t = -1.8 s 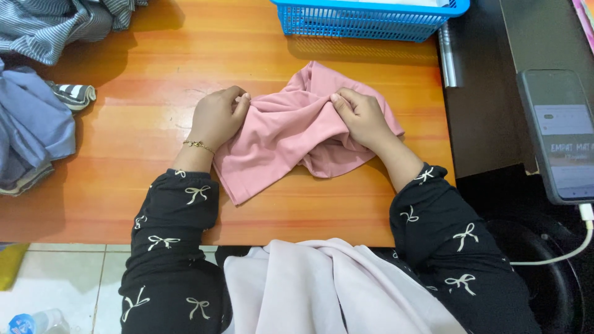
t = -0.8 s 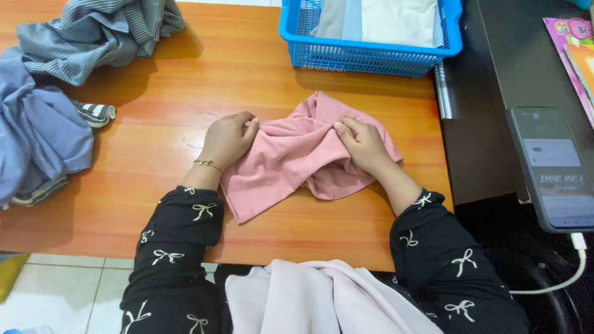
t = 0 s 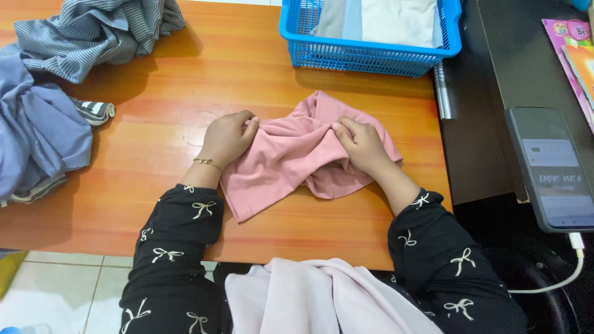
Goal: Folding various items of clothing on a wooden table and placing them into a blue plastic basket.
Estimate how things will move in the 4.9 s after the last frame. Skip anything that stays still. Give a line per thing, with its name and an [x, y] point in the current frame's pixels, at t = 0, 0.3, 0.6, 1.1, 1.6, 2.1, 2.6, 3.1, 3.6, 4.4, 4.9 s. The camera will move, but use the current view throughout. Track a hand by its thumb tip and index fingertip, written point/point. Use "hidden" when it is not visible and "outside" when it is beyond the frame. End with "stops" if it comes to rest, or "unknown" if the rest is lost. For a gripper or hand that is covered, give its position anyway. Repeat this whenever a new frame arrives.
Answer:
pink T-shirt: [311, 154] [310, 154] [310, 155] [309, 154] [308, 156] [308, 155] [307, 155] [315, 151] [290, 134] [297, 137] [302, 138]
left hand: [256, 120]/[253, 122] [256, 120]/[254, 122] [256, 120]/[253, 123] [257, 119]/[253, 123] [258, 120]/[253, 123] [257, 121]/[253, 124] [257, 120]/[253, 121] [262, 128]/[257, 121] [186, 86]/[196, 92] unknown
right hand: [334, 128]/[334, 129] [332, 130]/[333, 131] [332, 130]/[332, 132] [332, 131]/[332, 133] [331, 130]/[333, 133] [329, 131]/[331, 133] [330, 130]/[331, 131] [352, 111]/[349, 109] [341, 141]/[341, 116] [344, 134]/[343, 124] [363, 141]/[362, 132]

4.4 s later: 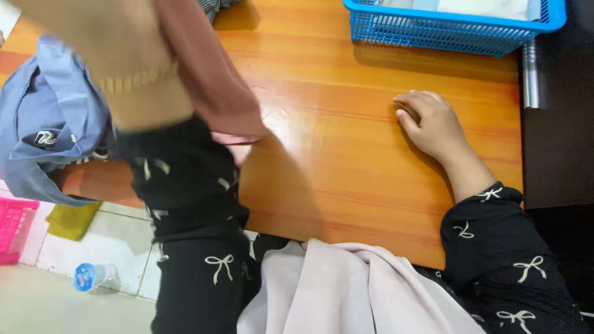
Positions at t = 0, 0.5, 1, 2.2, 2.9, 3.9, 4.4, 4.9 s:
pink T-shirt: [347, 114] [351, 115] [351, 115] [361, 142] [357, 134] [360, 136] [359, 132] [358, 131]
right hand: [399, 113]/[399, 101] [420, 122]/[419, 111] [437, 164]/[428, 153] [344, 157]/[335, 125] [350, 135]/[359, 101] [352, 134]/[359, 101] [352, 135]/[351, 114] [368, 125]/[369, 112]

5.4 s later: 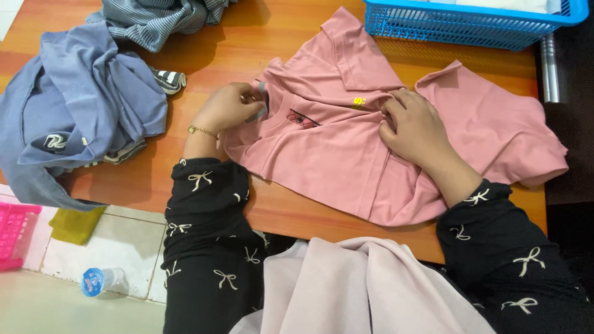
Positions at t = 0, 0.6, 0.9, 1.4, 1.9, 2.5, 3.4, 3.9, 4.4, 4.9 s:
left hand: [259, 103]/[256, 97] [258, 93]/[250, 91] [253, 95]/[245, 87] [270, 113]/[259, 109] [267, 108]/[253, 103] [256, 104]/[251, 98] [253, 96]/[248, 92] [249, 90]/[246, 93] stops

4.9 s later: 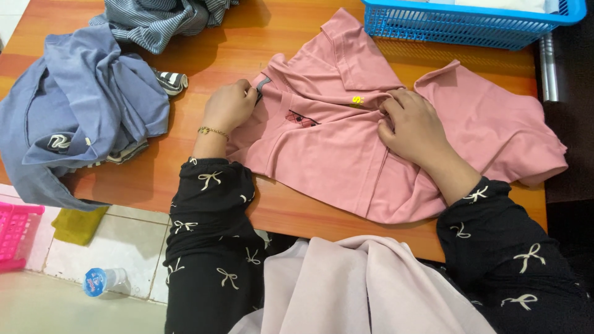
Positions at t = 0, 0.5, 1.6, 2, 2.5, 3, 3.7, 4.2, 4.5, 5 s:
left hand: [251, 90]/[247, 94] [250, 90]/[247, 93] [253, 96]/[248, 94] [252, 96]/[248, 94] [257, 98]/[249, 95] [258, 100]/[248, 96] [252, 98]/[242, 95] [256, 99]/[245, 96] [255, 96]/[244, 93] [239, 80]/[237, 93]

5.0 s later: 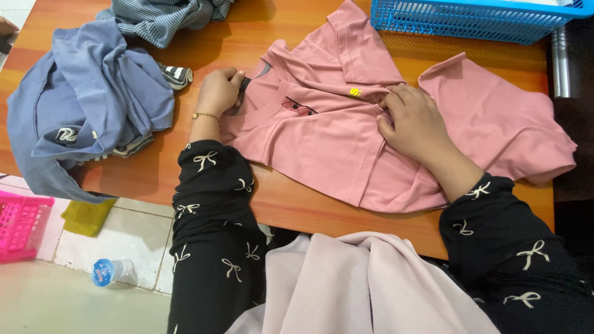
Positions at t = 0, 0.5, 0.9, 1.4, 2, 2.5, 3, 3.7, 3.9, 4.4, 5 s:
left hand: [242, 73]/[240, 86] [241, 72]/[241, 87] [238, 80]/[241, 90] [245, 83]/[246, 84] [241, 80]/[243, 82] [241, 76]/[244, 80] [243, 77]/[244, 80] [244, 85]/[242, 87] [232, 79]/[232, 82] [245, 80]/[244, 84] [258, 94]/[244, 85]

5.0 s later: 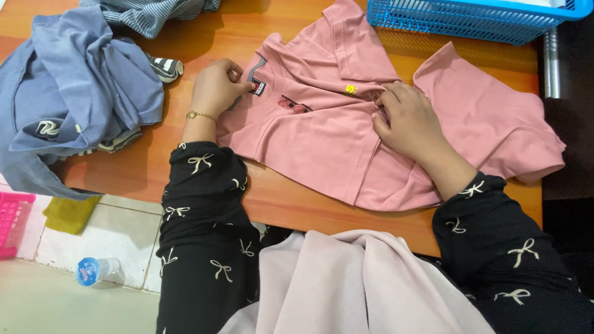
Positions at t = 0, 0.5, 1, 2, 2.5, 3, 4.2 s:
pink T-shirt: [370, 121] [370, 120] [370, 120] [369, 120] [346, 111] [348, 105] [349, 98]
left hand: [253, 89]/[238, 80] [247, 83]/[238, 78] [251, 89]/[245, 69] [236, 76]/[229, 74] [183, 69]/[179, 68] [258, 79]/[259, 63] [275, 74]/[265, 71]
right hand: [377, 116]/[382, 103] [376, 116]/[382, 104] [376, 116]/[382, 105] [374, 116]/[376, 99] [379, 106]/[389, 75] [426, 84]/[409, 69] [457, 77]/[461, 81]

